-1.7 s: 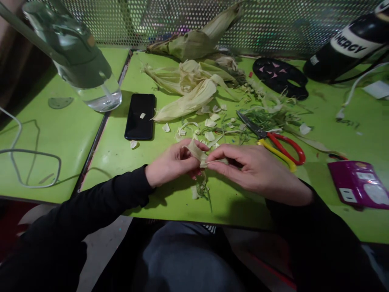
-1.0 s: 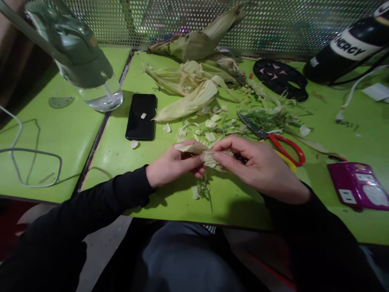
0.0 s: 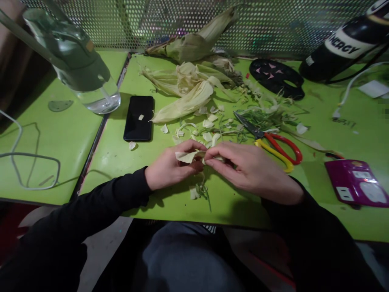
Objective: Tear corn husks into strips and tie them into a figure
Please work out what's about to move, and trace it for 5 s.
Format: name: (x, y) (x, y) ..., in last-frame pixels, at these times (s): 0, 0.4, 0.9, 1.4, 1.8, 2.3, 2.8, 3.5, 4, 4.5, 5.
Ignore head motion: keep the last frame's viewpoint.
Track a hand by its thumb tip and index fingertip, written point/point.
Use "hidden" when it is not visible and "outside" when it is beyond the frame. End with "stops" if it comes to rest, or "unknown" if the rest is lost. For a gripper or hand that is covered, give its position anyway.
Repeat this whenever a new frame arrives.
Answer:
knotted pale corn husk strips: (201, 158) (204, 158) (201, 153) (203, 156) (209, 146) (212, 148) (210, 149) (198, 151) (201, 151) (197, 148) (195, 148)
left hand: (203, 167)/(206, 153) (206, 166)/(202, 157) (211, 160)/(197, 154) (215, 164)/(206, 159) (211, 153)/(205, 151) (210, 158)/(203, 150) (210, 158)/(209, 164) (214, 158)/(210, 147) (208, 159)/(207, 155) (201, 152)/(198, 149) (201, 153)/(198, 149)
right hand: (208, 160)/(206, 163) (211, 159)/(208, 159) (208, 153)/(202, 154) (207, 154)/(204, 158) (221, 134)/(218, 147) (220, 130)/(209, 142) (220, 134)/(213, 143) (207, 143)/(203, 144) (208, 141)/(207, 145) (197, 151)/(200, 153) (211, 167)/(217, 173)

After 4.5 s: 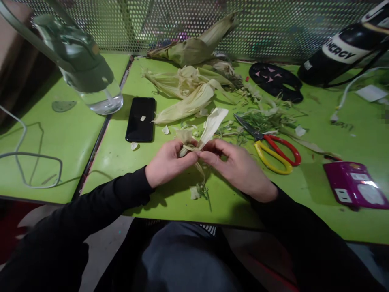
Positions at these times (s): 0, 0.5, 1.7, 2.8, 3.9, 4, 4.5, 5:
knotted pale corn husk strips: (198, 149) (196, 148) (206, 162) (199, 154) (207, 160) (202, 155) stops
left hand: (202, 152)/(199, 150) (202, 154)/(199, 150) (212, 153)/(219, 172) (210, 157)/(203, 155) (209, 165)/(216, 170) (203, 158)/(211, 160) (202, 156)/(197, 153) (202, 152)/(196, 157)
right hand: (198, 152)/(201, 154) (211, 167)/(217, 173) (218, 135)/(221, 135) (211, 158)/(214, 165) (204, 143)/(204, 148) (207, 143)/(208, 148) (202, 156)/(204, 160) (203, 155)/(207, 160)

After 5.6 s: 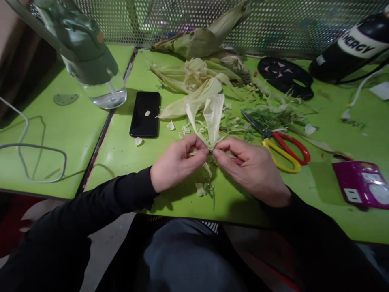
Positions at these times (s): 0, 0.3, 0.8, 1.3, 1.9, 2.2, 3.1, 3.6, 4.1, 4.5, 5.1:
knotted pale corn husk strips: (211, 148) (210, 145) (210, 149) (210, 150) (210, 149) (208, 141) (209, 143) (210, 145) (208, 146) (207, 143) (212, 147)
left hand: (210, 150)/(205, 154) (208, 148)/(206, 142) (220, 155)/(214, 151) (218, 161)/(210, 167) (211, 145)/(213, 153) (204, 142)/(211, 141) (218, 147)/(212, 149) (210, 147)/(211, 148) (206, 145)/(206, 145) (220, 148)/(205, 144) (212, 150)/(214, 150)
right hand: (212, 152)/(213, 159) (211, 148)/(212, 154) (209, 144)/(210, 144) (210, 143)/(212, 146) (215, 135)/(208, 140) (212, 142)/(212, 143) (210, 143)/(212, 145) (207, 160)/(195, 159) (204, 164)/(194, 162) (215, 147)/(213, 144) (224, 143)/(218, 152)

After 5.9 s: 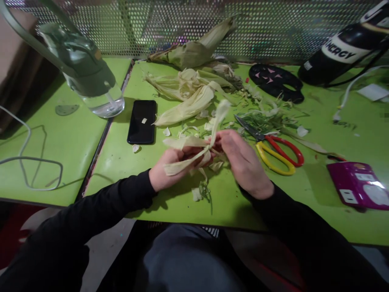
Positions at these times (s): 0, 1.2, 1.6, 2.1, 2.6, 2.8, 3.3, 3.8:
left hand: (208, 158)/(212, 150) (196, 145)/(203, 143) (195, 148)/(203, 144) (207, 148)/(201, 145) (208, 154)/(205, 149) (211, 154)/(207, 153) (211, 155)/(202, 157) (206, 149)/(208, 150)
right hand: (216, 136)/(211, 146) (201, 152)/(202, 160) (206, 147)/(197, 160) (206, 151)/(203, 140) (209, 144)/(211, 148) (208, 143)/(211, 147) (207, 152)/(208, 142) (206, 139)/(201, 151)

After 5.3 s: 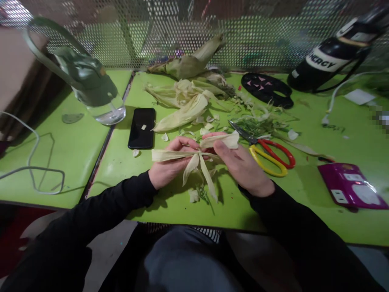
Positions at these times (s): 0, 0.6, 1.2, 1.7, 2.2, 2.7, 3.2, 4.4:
knotted pale corn husk strips: (199, 152) (202, 155) (197, 147) (196, 150) (197, 151) (187, 147) (194, 147) (195, 148)
left hand: (201, 154)/(196, 150) (196, 147)/(198, 151) (198, 148)/(187, 141) (201, 154)/(195, 149) (198, 149)/(189, 148) (189, 138)/(182, 141) (195, 146)/(188, 142) (200, 155)/(189, 143)

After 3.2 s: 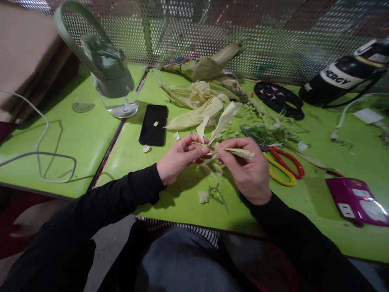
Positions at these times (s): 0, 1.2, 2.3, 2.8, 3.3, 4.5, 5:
knotted pale corn husk strips: (211, 149) (211, 150) (212, 148) (220, 151) (218, 152) (209, 148) (214, 137)
left hand: (212, 148)/(204, 144) (218, 158)/(206, 145) (211, 150)/(204, 142) (213, 154)/(213, 151) (218, 156)/(211, 143) (209, 145)/(212, 145) (198, 140)/(209, 134)
right hand: (218, 150)/(222, 148) (217, 152)/(217, 151) (216, 154)/(218, 148) (230, 145)/(232, 142) (228, 152)/(229, 152) (221, 156)/(221, 155) (231, 143)/(232, 147)

